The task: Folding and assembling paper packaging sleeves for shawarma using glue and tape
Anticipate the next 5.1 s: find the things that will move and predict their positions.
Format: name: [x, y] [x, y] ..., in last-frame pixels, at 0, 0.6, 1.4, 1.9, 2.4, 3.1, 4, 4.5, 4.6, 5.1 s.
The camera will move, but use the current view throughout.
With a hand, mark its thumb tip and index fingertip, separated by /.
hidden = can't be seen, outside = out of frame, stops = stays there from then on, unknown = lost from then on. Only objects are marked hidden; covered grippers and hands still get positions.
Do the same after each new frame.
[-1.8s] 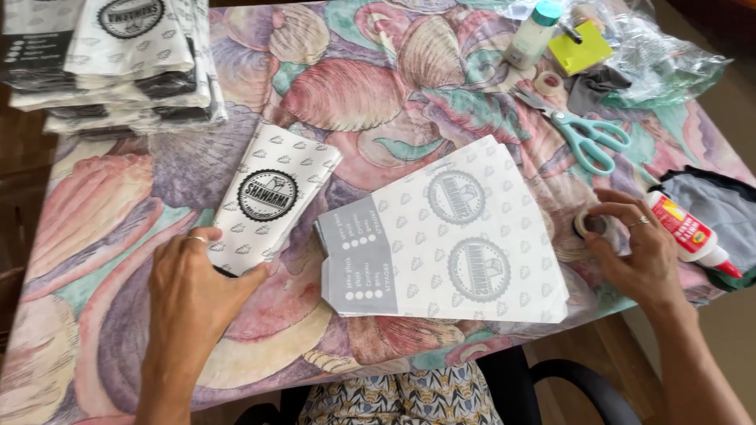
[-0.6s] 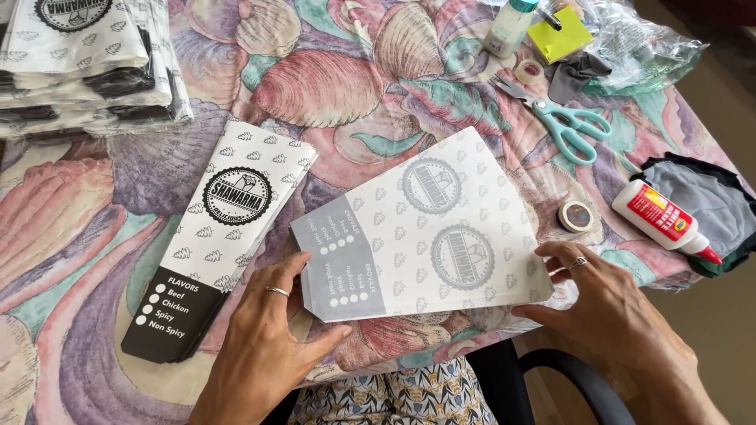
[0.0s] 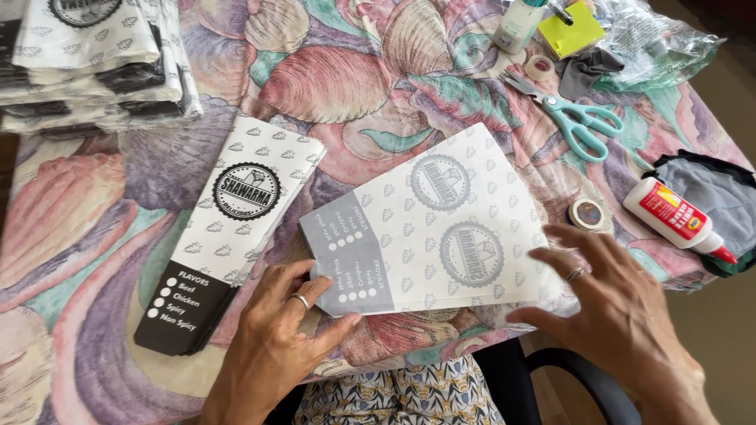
left hand: [353, 318]/[329, 283] [353, 317]/[329, 281] [354, 316]/[331, 284] [353, 309]/[331, 285] [347, 309]/[332, 280] [352, 313]/[339, 302] [347, 295]/[335, 302] [339, 290]/[323, 293] [353, 302]/[365, 286] [383, 345]/[382, 299]
right hand: [512, 318]/[528, 262] [429, 310]/[432, 301] [428, 313]/[429, 295] [426, 315]/[428, 294] [424, 297]/[429, 297] [426, 303]/[420, 299] [423, 289]/[424, 283] [415, 284]/[424, 284] [415, 285]/[422, 281] [473, 293]/[474, 287]

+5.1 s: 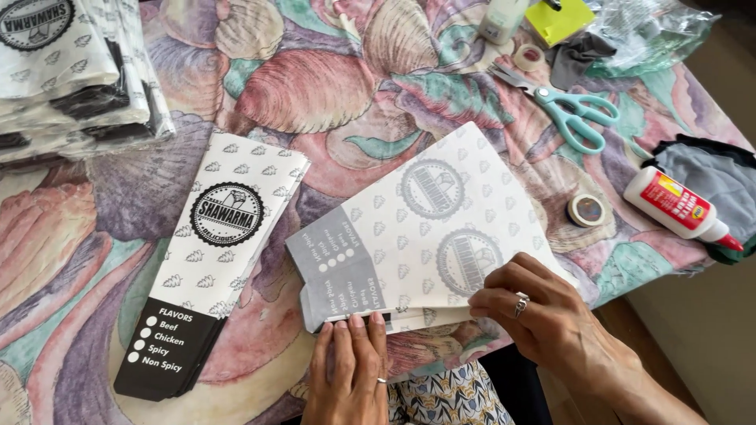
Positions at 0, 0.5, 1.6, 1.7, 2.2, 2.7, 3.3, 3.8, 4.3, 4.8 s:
small white tape roll: [586, 210] [586, 210] [586, 210] [586, 210] [586, 210] [534, 275] [486, 308] [549, 287] [420, 317] [369, 329]
left hand: [381, 366]/[377, 318] [434, 378]/[417, 309] [359, 332]/[466, 298] [349, 332]/[465, 297] [357, 329]/[460, 297] [354, 327]/[467, 290] [348, 334]/[466, 293] [427, 318]/[462, 283] [425, 368]/[384, 319] [432, 382]/[384, 321]
right hand: [471, 309]/[472, 301] [464, 301]/[473, 301] [496, 298]/[517, 295] [522, 293]/[534, 292] [540, 288]/[550, 280] [523, 301]/[533, 288] [493, 330]/[488, 311] [552, 314]/[551, 295] [423, 342]/[414, 314] [380, 339]/[375, 288]

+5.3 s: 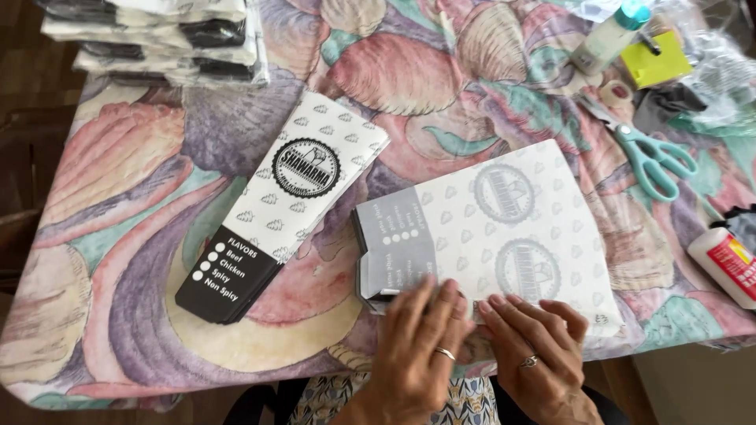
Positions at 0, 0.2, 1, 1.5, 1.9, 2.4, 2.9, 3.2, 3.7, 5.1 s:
small white tape roll: [458, 306] [358, 285] [366, 284] [318, 279] stops
printed shawarma paper sleeve: [484, 236] [482, 237] [485, 236] [484, 232] [486, 234] [490, 234] [490, 231] [535, 142] [462, 211] [487, 241]
left hand: [475, 320]/[465, 301] [369, 309]/[356, 286] [381, 309]/[367, 287] [420, 352]/[427, 317] [424, 320]/[422, 302] [400, 290]/[390, 316] [438, 335]/[433, 312] [438, 332]/[433, 315] [461, 321]/[427, 272] [411, 270]/[398, 291]
right hand: [491, 322]/[481, 310] [490, 317]/[481, 311] [490, 325]/[483, 310] [484, 304]/[479, 303] [485, 307]/[481, 304] [476, 302]/[487, 308] [483, 295]/[486, 304] [593, 228]/[580, 256] [468, 240]/[468, 262] [498, 292]/[464, 279]

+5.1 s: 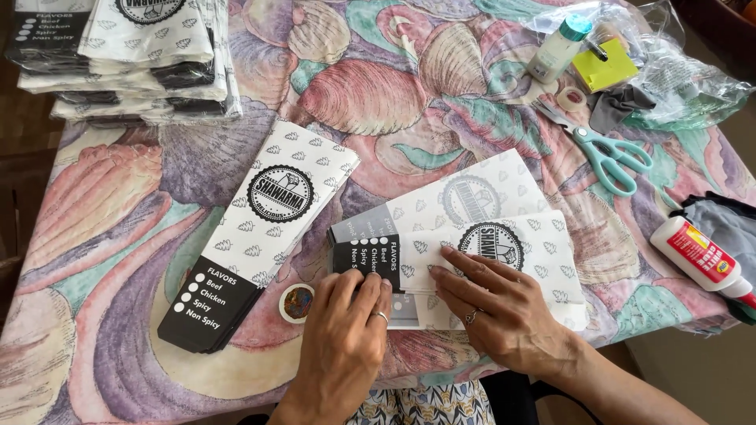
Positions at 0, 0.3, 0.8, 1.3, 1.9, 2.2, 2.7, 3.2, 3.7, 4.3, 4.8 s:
small white tape roll: [298, 302] [298, 302] [298, 302] [298, 302] [298, 302] [298, 302] [298, 302] [298, 302] [298, 302] [298, 302] [392, 255]
printed shawarma paper sleeve: [456, 253] [457, 250] [459, 253] [458, 256] [455, 262] [454, 262] [453, 267] [455, 266] [454, 262] [437, 251] [425, 270]
left hand: [387, 287]/[376, 308] [382, 292]/[388, 280] [361, 301]/[382, 281] [382, 282]/[393, 284] [397, 303]/[400, 292] [392, 296]/[396, 304] [403, 298]/[420, 289] [416, 304]/[429, 290] [428, 313]/[433, 290] [430, 341]/[472, 305] [456, 342]/[442, 320]
right hand: [470, 300]/[438, 290] [464, 312]/[463, 288] [539, 307]/[529, 285] [535, 311]/[530, 293] [556, 325]/[548, 302] [543, 315]/[550, 302] [560, 334]/[548, 311] [546, 330]/[538, 310] [546, 325]/[524, 305] [416, 306]/[409, 291] [402, 274]/[386, 254]

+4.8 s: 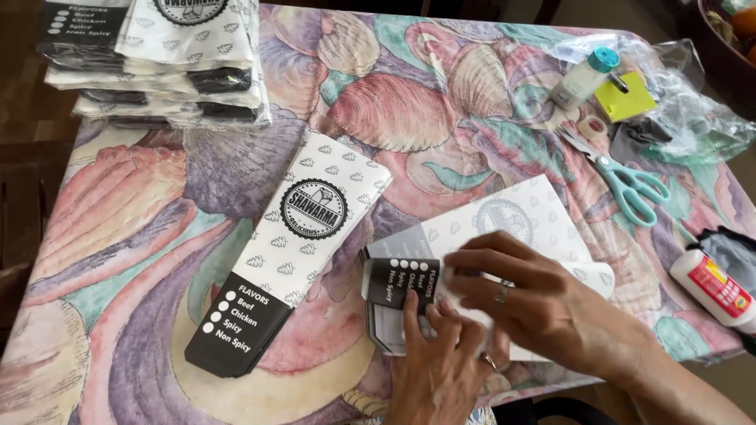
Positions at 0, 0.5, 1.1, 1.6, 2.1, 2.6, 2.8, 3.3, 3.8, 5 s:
small white tape roll: [450, 281] [369, 263] [467, 253] [585, 260] [589, 283] [593, 309] [595, 321] [612, 286] [627, 257] [623, 262]
printed shawarma paper sleeve: [455, 289] [490, 297] [492, 295] [494, 289] [494, 296] [507, 285] [500, 283] [497, 295] [498, 290] [308, 238]
left hand: [488, 364]/[473, 342] [499, 365]/[507, 315] [509, 372]/[504, 311] [483, 394]/[502, 314] [472, 389]/[505, 309] [509, 380]/[506, 312] [487, 386]/[506, 312] [482, 360]/[524, 316] [487, 424]/[520, 321] [260, 257]/[256, 251]
right hand: [467, 303]/[448, 281] [373, 278]/[361, 264] [478, 274]/[461, 259] [595, 278]/[579, 260] [396, 284]/[384, 273] [612, 310]/[609, 285] [602, 346]/[590, 323] [444, 274]/[429, 266] [630, 274]/[622, 256] [611, 274]/[616, 262]

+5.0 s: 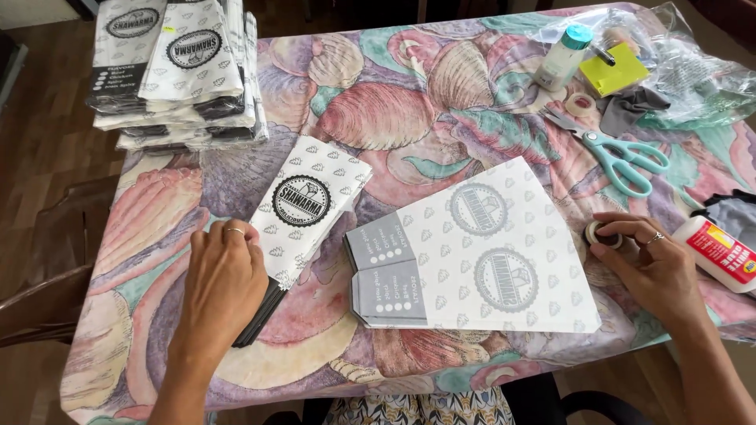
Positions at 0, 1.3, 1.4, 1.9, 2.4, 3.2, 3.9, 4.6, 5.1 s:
left hand: [257, 247]/[256, 243] [299, 268]/[264, 241] [304, 273]/[261, 240] [311, 251]/[254, 235] [318, 267]/[279, 230] [418, 323]/[416, 300] [421, 326]/[414, 302] [420, 317]/[413, 303] [417, 317]/[412, 303]
right hand: [597, 249]/[601, 236] [598, 248]/[605, 234] [599, 249]/[608, 234] [598, 248]/[608, 230] [590, 253]/[607, 225] [495, 322]/[486, 302] [500, 320]/[490, 301] [497, 315]/[488, 300] [499, 306]/[497, 298]

